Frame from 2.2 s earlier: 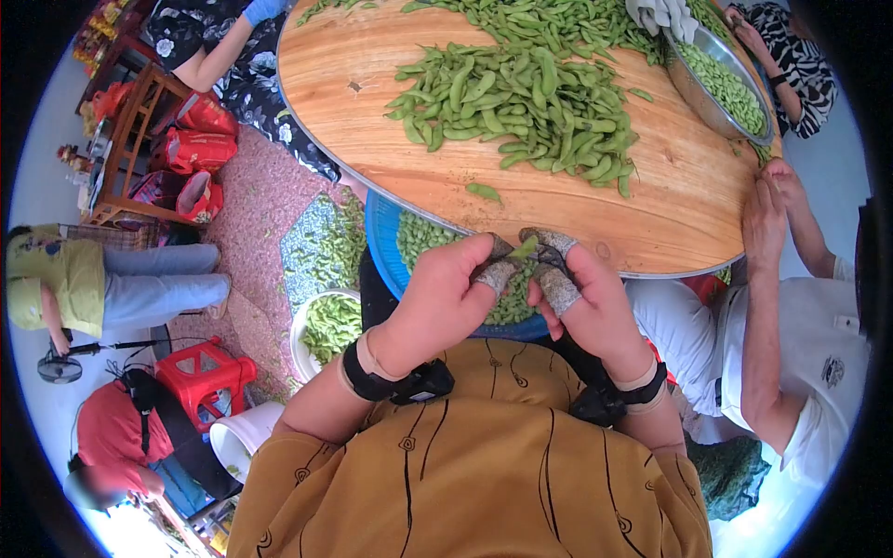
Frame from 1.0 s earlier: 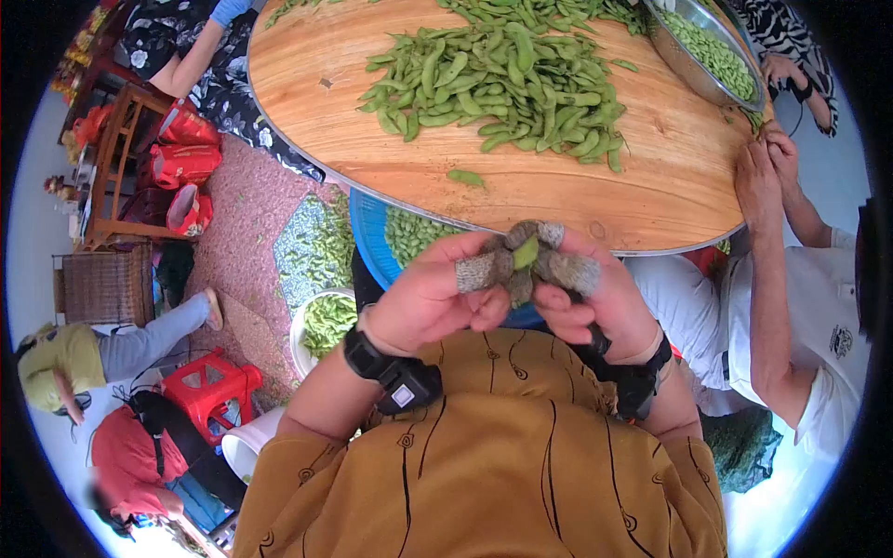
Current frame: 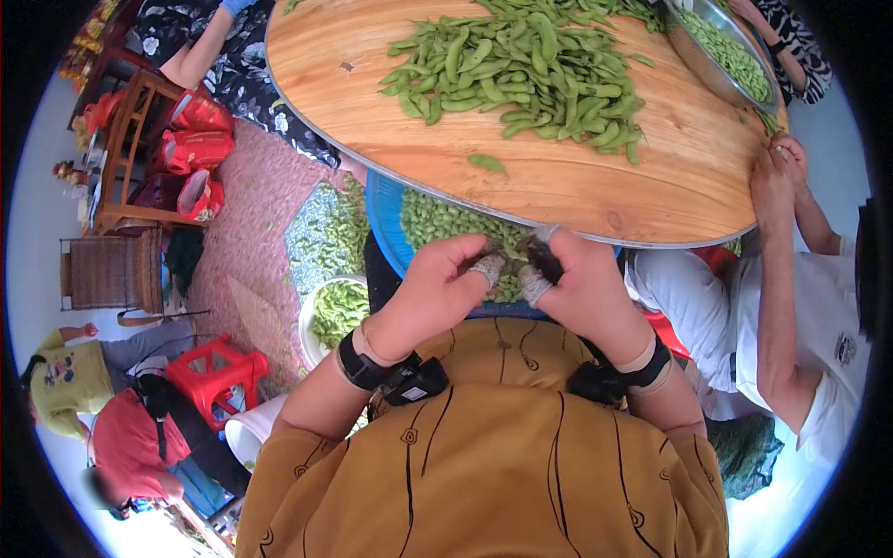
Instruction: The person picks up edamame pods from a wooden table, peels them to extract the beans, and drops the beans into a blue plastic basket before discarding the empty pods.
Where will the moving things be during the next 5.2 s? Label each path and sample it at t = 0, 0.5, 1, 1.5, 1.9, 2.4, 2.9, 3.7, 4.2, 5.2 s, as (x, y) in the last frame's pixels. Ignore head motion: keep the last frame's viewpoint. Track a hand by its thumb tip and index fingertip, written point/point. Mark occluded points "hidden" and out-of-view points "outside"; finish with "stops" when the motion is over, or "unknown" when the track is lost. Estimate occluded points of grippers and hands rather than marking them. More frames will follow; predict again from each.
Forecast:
green edamame pod: (512, 261) (502, 252) (480, 251) hidden hidden hidden hidden hidden hidden hidden
green edamame pod: (487, 163) (487, 163) (487, 163) (487, 163) (488, 204) (507, 219) (509, 219) (510, 222) (515, 239) (504, 224)
small black knife: (543, 259) (522, 261) (526, 263) (503, 164) (527, 223) (532, 237) (532, 233) (533, 233) (536, 244) (527, 241)
left hand: (488, 274)/(502, 274) (480, 250)/(492, 251) (458, 272)/(484, 247) (416, 256)/(426, 245) (482, 220)/(495, 220) (479, 251)/(501, 240) (469, 252)/(495, 229) (463, 252)/(493, 226) (496, 262)/(502, 251) (475, 240)/(491, 233)
right hand: (524, 277)/(532, 253) (520, 282)/(530, 260) (525, 274)/(531, 260) (504, 175)/(502, 151) (520, 246)/(514, 220) (539, 268)/(515, 235) (540, 265)/(511, 219) (537, 262)/(507, 223) (532, 255)/(507, 235) (529, 268)/(501, 237)

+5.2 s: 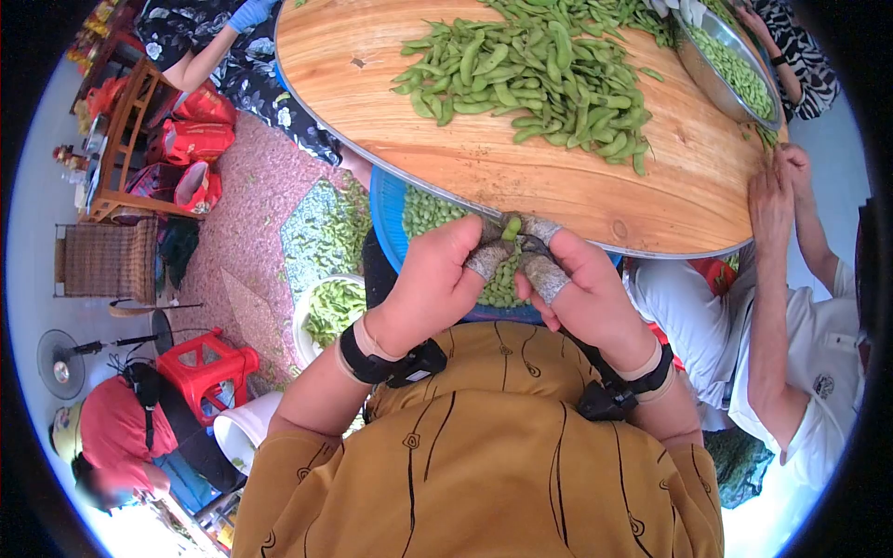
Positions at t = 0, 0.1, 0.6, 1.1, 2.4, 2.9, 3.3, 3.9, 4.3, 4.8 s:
green edamame pod: (511, 229) (511, 233) (520, 265) (529, 266) (525, 261) (513, 266) (525, 304) (543, 309) (514, 272) (515, 267)
small black knife: (534, 247) (533, 247) (548, 239) (552, 233) (564, 242) (551, 260) (548, 272) (558, 304) (552, 290) (547, 288)
left hand: (483, 244)/(498, 237) (486, 245)/(497, 241) (501, 265)/(523, 280) (522, 289)/(523, 282) (516, 270)/(506, 283) (494, 259)/(498, 277) (506, 276)/(516, 289) (487, 311)/(498, 300) (487, 288)/(488, 279) (485, 272)/(485, 272)
right hand: (536, 274)/(509, 241) (535, 272)/(508, 241) (535, 249)/(524, 248) (533, 247)/(533, 253) (544, 264)/(537, 239) (526, 288)/(523, 259) (521, 293)/(531, 287) (528, 271)/(549, 309) (535, 258)/(532, 281) (531, 255)/(514, 271)

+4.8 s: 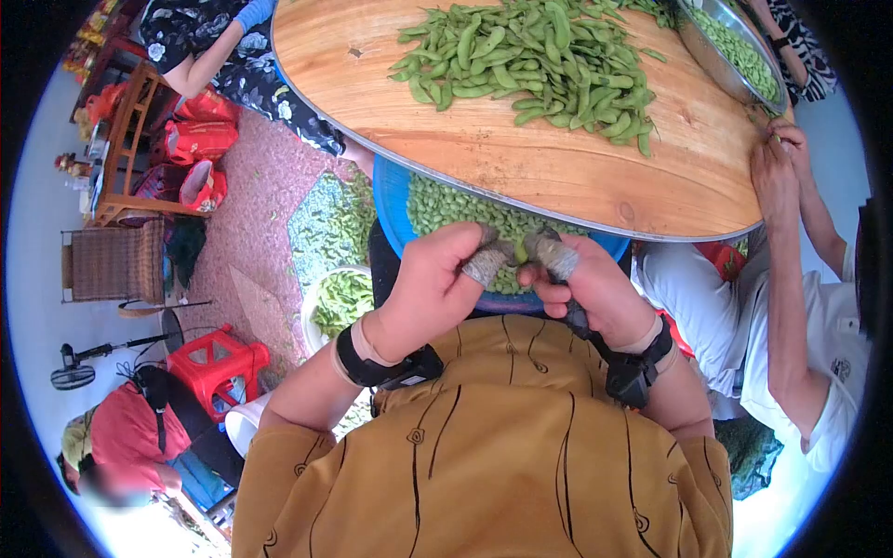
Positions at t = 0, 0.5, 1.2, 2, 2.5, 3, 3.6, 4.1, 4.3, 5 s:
green edamame pod: (519, 251) (512, 256) (510, 248) (522, 249) (528, 249) (527, 257) (522, 255) (519, 271) (515, 263) hidden
small black knife: (553, 272) (559, 253) (553, 264) (555, 250) (565, 231) (565, 242) (554, 238) (545, 260) (538, 255) (551, 268)
left hand: (489, 257)/(489, 257) (489, 275)/(486, 268) (484, 271)/(503, 264) (503, 247)/(518, 262) (508, 251)/(526, 261) (511, 268)/(511, 282) (509, 256)/(518, 273) (502, 287)/(508, 293) (501, 275)/(504, 278) (469, 57)/(448, 43)
right hand: (536, 238)/(519, 255) (525, 276)/(521, 249) (550, 290)/(531, 260) (548, 259)/(531, 226) (542, 256)/(538, 251) (539, 270)/(531, 242) (534, 257)/(531, 259) (529, 279)/(529, 262) (532, 278)/(541, 256) (540, 282)/(558, 270)

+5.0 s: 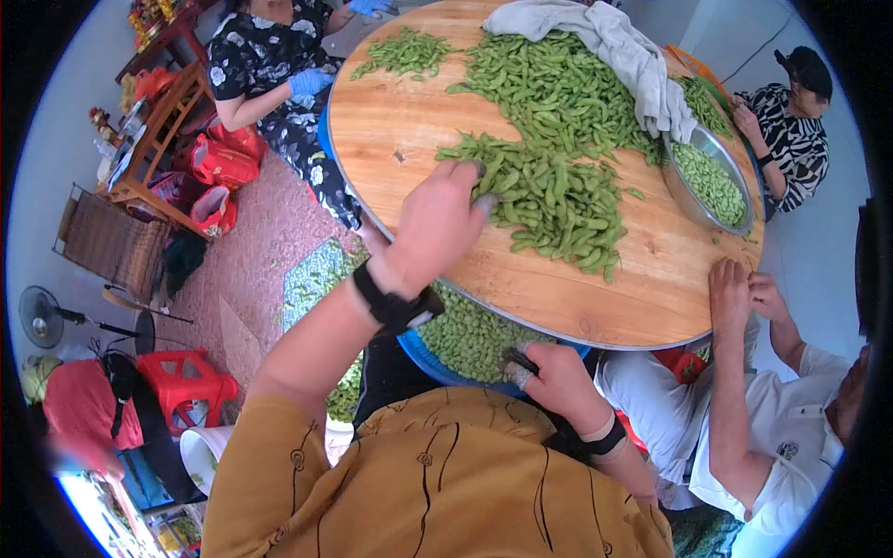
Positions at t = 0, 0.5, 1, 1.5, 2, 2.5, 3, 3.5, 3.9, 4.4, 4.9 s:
green edamame pod: (479, 187) (524, 299) (515, 313) (514, 328) (495, 315) (501, 336) (497, 364) (487, 357) (481, 347) (477, 351) hidden
small black knife: (520, 361) (557, 314) (546, 328) (533, 333) (513, 322) (532, 338) (522, 346) (498, 353) (502, 350) (492, 352) (499, 349)
left hand: (491, 199)/(478, 184) (499, 277)/(506, 264) (505, 334)/(510, 334) (494, 337)/(492, 333) (471, 335)/(475, 323) (483, 350)/(487, 366) (483, 359)/(493, 376) (470, 368)/(480, 375) (458, 362)/(478, 360) (459, 363)/(477, 356) (397, 305)/(398, 287)
right hand: (510, 371)/(526, 364) (539, 326)/(530, 316) (539, 352)/(530, 331) (529, 346)/(512, 326) (512, 334)/(491, 320) (518, 350)/(507, 338) (511, 363)/(507, 363) (495, 365)/(506, 349) (503, 364)/(505, 349) (485, 366)/(498, 352) (493, 359)/(503, 350)

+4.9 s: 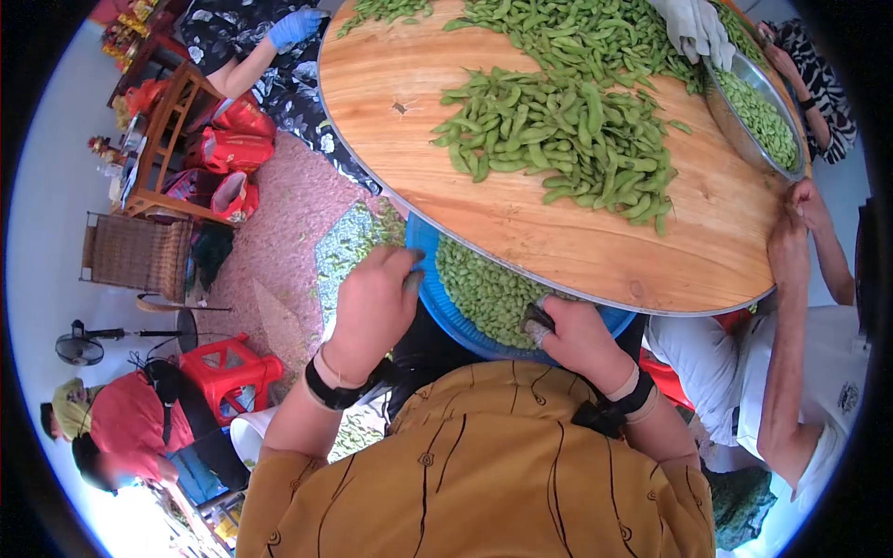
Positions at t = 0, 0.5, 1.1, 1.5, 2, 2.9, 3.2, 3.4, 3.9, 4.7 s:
green edamame pod: hidden (483, 169) (570, 289) (560, 268) (556, 273) (537, 309) (529, 327) (524, 325) hidden hidden
small black knife: (539, 318) (545, 332) (592, 290) (584, 297) (581, 297) (566, 313) (559, 324) (547, 325) (538, 320) (584, 286)
left hand: (415, 280)/(414, 260) (470, 199)/(468, 184) (543, 293)/(556, 286) (545, 288)/(563, 269) (525, 297)/(550, 282) (516, 311)/(527, 314) (501, 322)/(516, 331) (503, 330)/(507, 339) (500, 219)/(471, 209) (529, 316)/(540, 314)
right hand: (532, 330)/(543, 318) (546, 347)/(553, 334) (596, 310)/(592, 267) (569, 309)/(572, 291) (572, 324)/(569, 279) (547, 335)/(546, 298) (537, 338)/(534, 316) (532, 340)/(538, 320) (535, 333)/(543, 317) (564, 306)/(554, 290)

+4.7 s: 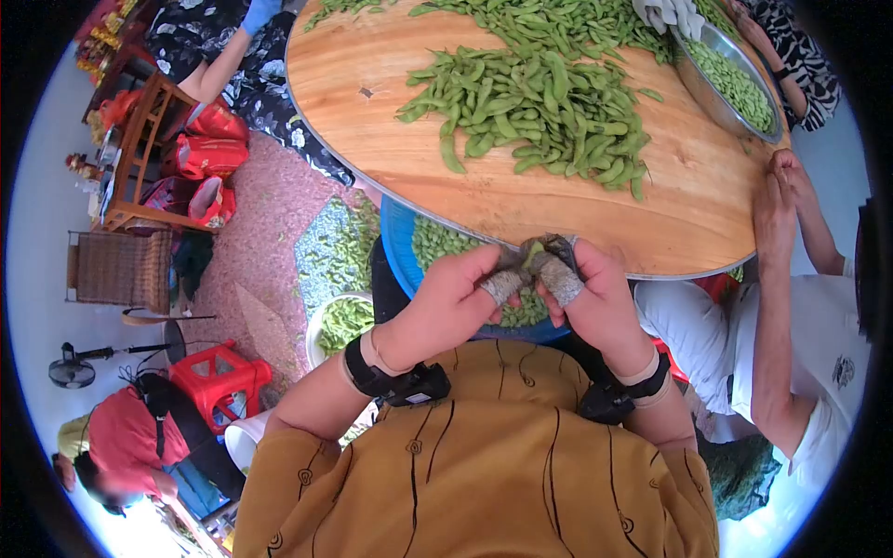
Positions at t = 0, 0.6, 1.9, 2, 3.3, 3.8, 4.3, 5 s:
green edamame pod: (533, 254) (528, 268) (505, 306) (446, 308) hidden hidden hidden hidden
green edamame pod: (448, 149) (448, 149) (448, 149) (448, 149) (528, 260) (510, 277) (517, 264) (528, 280)
small black knife: (561, 251) (551, 273) (531, 292) (520, 301) (566, 262) (545, 280) (558, 273) (549, 285)
left hand: (507, 285)/(518, 283) (497, 280)/(500, 277) (465, 319)/(482, 318) (416, 318)/(430, 311) (494, 285)/(503, 267) (487, 298)/(494, 276) (501, 285)/(515, 283) (512, 291)/(510, 296)
right hand: (542, 273)/(530, 258) (547, 294)/(524, 270) (521, 309)/(534, 293) (515, 312)/(514, 295) (542, 277)/(540, 272) (541, 300)/(533, 278) (551, 304)/(544, 258) (552, 302)/(527, 280)

